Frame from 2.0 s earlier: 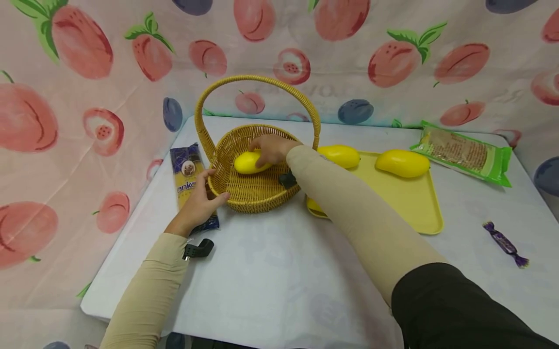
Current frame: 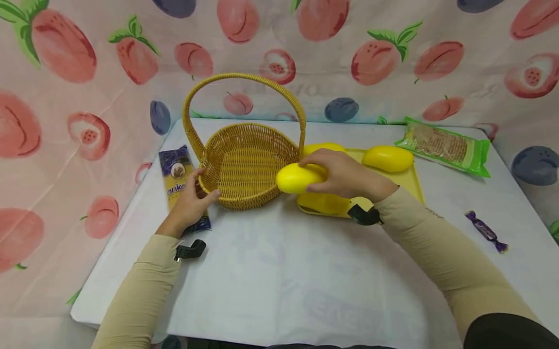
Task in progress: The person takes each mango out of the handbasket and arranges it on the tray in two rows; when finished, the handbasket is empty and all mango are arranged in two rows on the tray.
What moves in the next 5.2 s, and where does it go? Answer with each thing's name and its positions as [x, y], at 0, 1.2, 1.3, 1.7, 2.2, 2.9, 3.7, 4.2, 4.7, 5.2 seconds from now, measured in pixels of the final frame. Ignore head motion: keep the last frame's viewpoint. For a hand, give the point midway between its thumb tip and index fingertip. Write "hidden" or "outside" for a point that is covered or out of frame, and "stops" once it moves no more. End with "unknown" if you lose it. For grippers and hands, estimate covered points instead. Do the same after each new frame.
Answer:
yellow mango: [300, 178] [389, 190] [393, 193] [400, 199] [401, 205] stops
right hand: [304, 178] [391, 190] [394, 192] [401, 198] [402, 205] [404, 204] [406, 205] [404, 201] stops

